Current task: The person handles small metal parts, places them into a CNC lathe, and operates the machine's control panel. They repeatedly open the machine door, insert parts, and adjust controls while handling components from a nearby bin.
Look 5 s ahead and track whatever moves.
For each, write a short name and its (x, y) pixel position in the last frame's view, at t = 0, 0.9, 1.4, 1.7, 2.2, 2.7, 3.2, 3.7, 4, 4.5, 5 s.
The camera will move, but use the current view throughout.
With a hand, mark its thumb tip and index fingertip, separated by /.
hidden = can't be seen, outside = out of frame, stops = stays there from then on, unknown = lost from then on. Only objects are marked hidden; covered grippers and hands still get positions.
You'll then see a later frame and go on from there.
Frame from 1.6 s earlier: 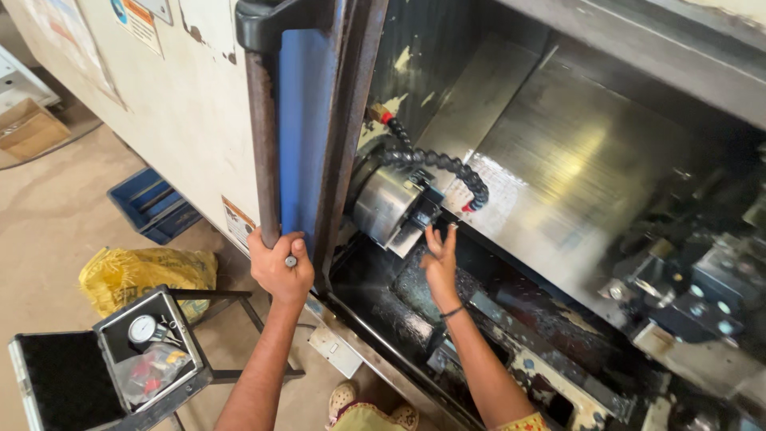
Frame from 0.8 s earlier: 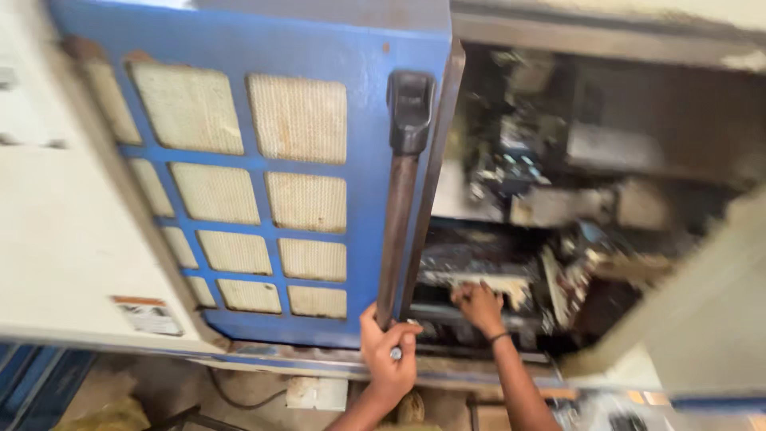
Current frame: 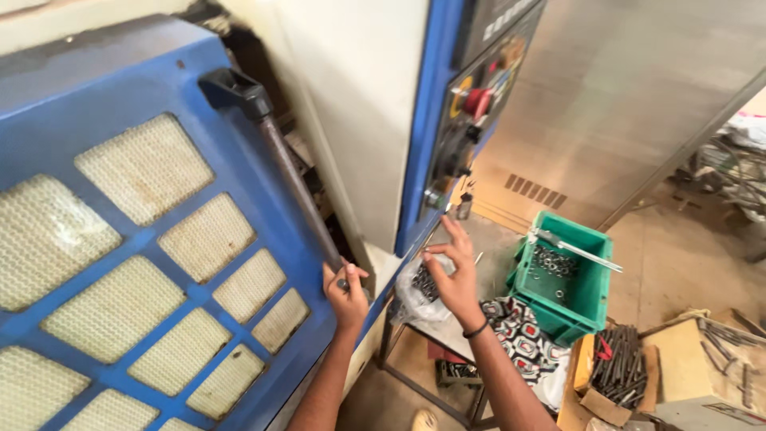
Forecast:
blue sliding lathe door with handle: (162, 257) (361, 224) (475, 219) stops
cylindrical steel plug gauge: (343, 285) (426, 315) (467, 330) (457, 328) hidden hidden hidden hidden hidden hidden (462, 344)
black, white and red patterned cloth: (522, 339) (522, 339) (510, 341) (501, 333) (520, 335) (526, 334) (516, 326) (504, 342) (508, 351) (510, 326) (508, 344)
small metal ring: (424, 251) (454, 287) hidden hidden hidden hidden hidden hidden hidden hidden hidden
left hand: (351, 266)/(363, 276) (394, 293)/(360, 281) (476, 316)/(473, 305) (466, 314)/(473, 317) (523, 316)/(504, 283) (520, 320)/(523, 279) (518, 312)/(519, 295) (506, 314)/(512, 303) (510, 323)/(516, 309) (506, 319)/(503, 293) (465, 319)/(465, 324)
right hand: (426, 256)/(427, 251) (457, 295)/(457, 290) (490, 357)/(490, 346) (490, 329)/(493, 326) (513, 306)/(501, 301) (519, 298)/(507, 301) (515, 313)/(513, 299) (504, 316)/(502, 313) (508, 320)/(506, 319) (518, 325)/(525, 325) (501, 333)/(498, 336)

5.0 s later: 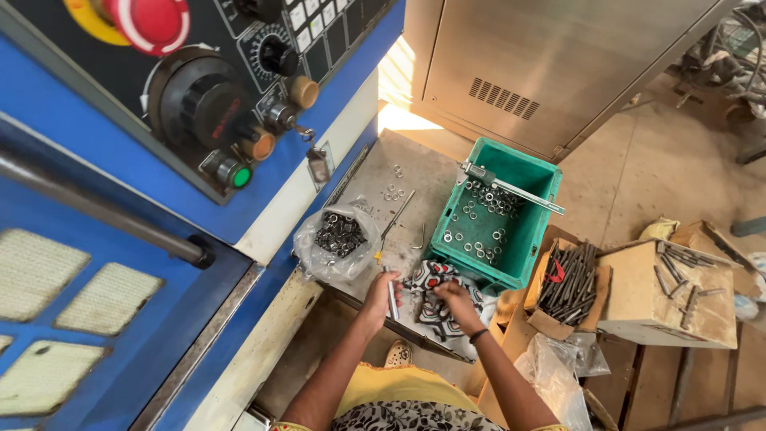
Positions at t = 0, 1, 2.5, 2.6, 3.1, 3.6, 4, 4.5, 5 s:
cylindrical steel plug gauge: (391, 298) (302, 394) outside outside outside outside (356, 430) (412, 375) (423, 359)
small metal ring: hidden (336, 366) outside (332, 430) (334, 417) outside outside (415, 372) hidden
left hand: (397, 272)/(398, 275) (300, 416)/(298, 388) outside outside outside (331, 416)/(355, 422) (351, 409)/(363, 425) (404, 352)/(408, 382) (415, 347)/(430, 354)
right hand: (434, 287)/(433, 288) (342, 376)/(331, 358) outside/(322, 429) outside/(326, 425) (340, 427)/(327, 408) outside/(336, 421) outside/(350, 423) (426, 375)/(398, 355) (431, 351)/(397, 347)

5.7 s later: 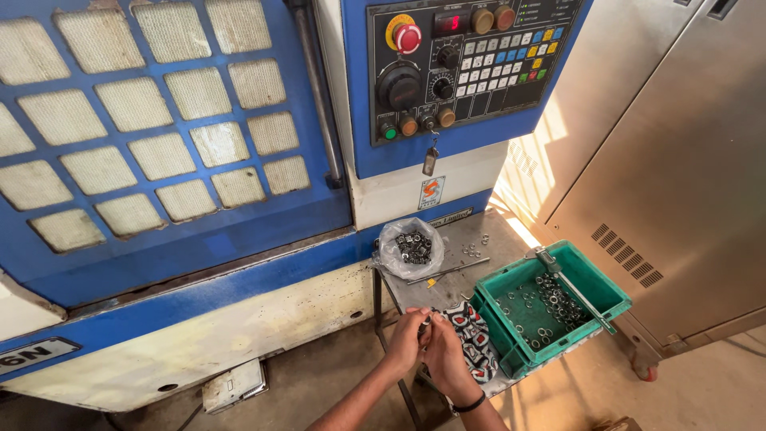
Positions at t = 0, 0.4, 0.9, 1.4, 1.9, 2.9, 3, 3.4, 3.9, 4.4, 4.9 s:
blue sliding lathe door with handle: (162, 138) (162, 138) (162, 138) (162, 138) (162, 138) (162, 138) (162, 138) (162, 138) (162, 138) (162, 138) (170, 99)
cylindrical steel plug gauge: (424, 327) (425, 331) (423, 333) (424, 335) (423, 334) (421, 338) (420, 339) (407, 334) (359, 322) (323, 202) (337, 156)
left hand: (425, 309)/(429, 327) (425, 310)/(434, 330) (421, 312)/(428, 329) (422, 314)/(426, 333) (424, 315)/(424, 338) (423, 318)/(425, 338) (421, 319)/(424, 341) (406, 318)/(411, 339) (352, 302)/(361, 330) (341, 194)/(344, 213) (348, 150)/(357, 157)
right hand: (439, 319)/(421, 320) (437, 320)/(417, 319) (436, 320)/(425, 331) (436, 321)/(430, 336) (435, 322)/(430, 338) (436, 323)/(428, 341) (433, 323)/(427, 343) (421, 324)/(417, 343) (377, 309)/(365, 321) (465, 168)/(463, 133) (463, 171)/(462, 134)

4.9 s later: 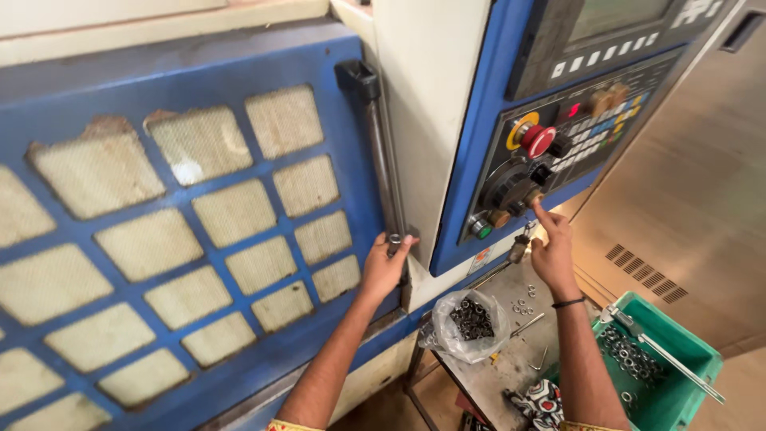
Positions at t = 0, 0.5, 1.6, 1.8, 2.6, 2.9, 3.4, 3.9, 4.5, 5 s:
blue sliding lathe door with handle: (197, 227) (217, 221) outside outside outside outside outside outside outside outside
cylindrical steel plug gauge: (393, 244) (389, 256) outside outside outside outside outside outside stops
left hand: (409, 239)/(413, 241) (403, 251)/(404, 265) (81, 416)/(94, 413) (61, 430)/(76, 426) (54, 426)/(75, 417) (54, 427)/(75, 418) (55, 427)/(75, 419) outside/(74, 424) outside/(70, 430) outside/(71, 430)
right hand: (536, 242)/(534, 204) (537, 274)/(535, 259) (256, 348)/(245, 347) (229, 326)/(221, 325) (267, 297)/(271, 287) (266, 301)/(271, 290) (264, 303)/(267, 293) (266, 305)/(269, 295) (273, 308)/(272, 299) (273, 306)/(272, 299)

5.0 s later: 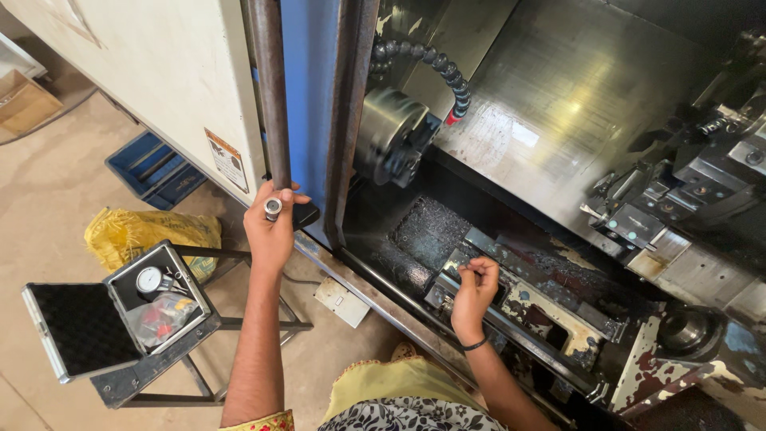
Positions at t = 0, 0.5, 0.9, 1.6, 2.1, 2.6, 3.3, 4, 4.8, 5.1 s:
blue sliding lathe door with handle: (302, 114) (308, 114) (317, 130) (308, 148) (306, 137) (306, 132) (307, 131) (307, 128) stops
cylindrical steel plug gauge: (272, 208) (276, 208) (287, 209) (283, 208) (282, 207) (281, 209) (283, 211) stops
right hand: (464, 267)/(472, 264) (459, 264)/(465, 260) (432, 250)/(429, 245) (436, 253)/(434, 251) (436, 257)/(434, 254) stops

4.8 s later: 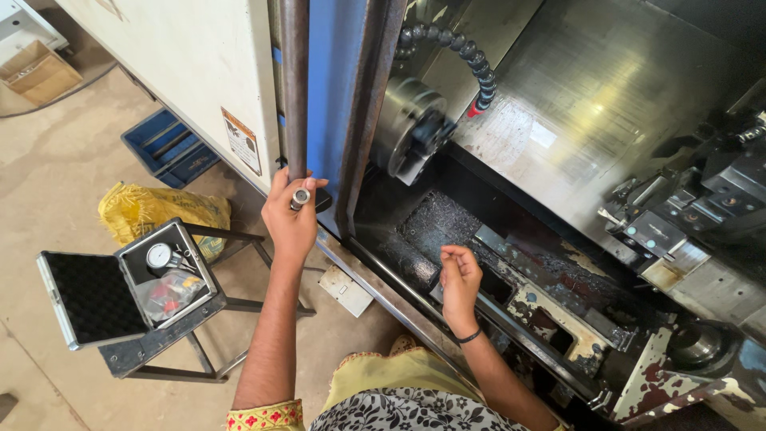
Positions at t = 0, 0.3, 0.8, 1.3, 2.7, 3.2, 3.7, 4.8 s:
blue sliding lathe door with handle: (328, 114) (328, 111) (325, 109) (314, 88) (190, 172) (243, 333) stops
cylindrical steel plug gauge: (299, 199) (301, 200) (305, 203) (299, 189) (270, 195) (382, 401) outside outside
left hand: (314, 176)/(320, 179) (315, 178)/(321, 179) (312, 180)/(320, 182) (307, 167)/(311, 170) (285, 188)/(286, 160) (398, 420)/outside outside outside
right hand: (444, 253)/(442, 251) (443, 253)/(441, 251) (442, 253)/(438, 250) (458, 263)/(454, 257) (413, 425)/(414, 416) outside outside outside

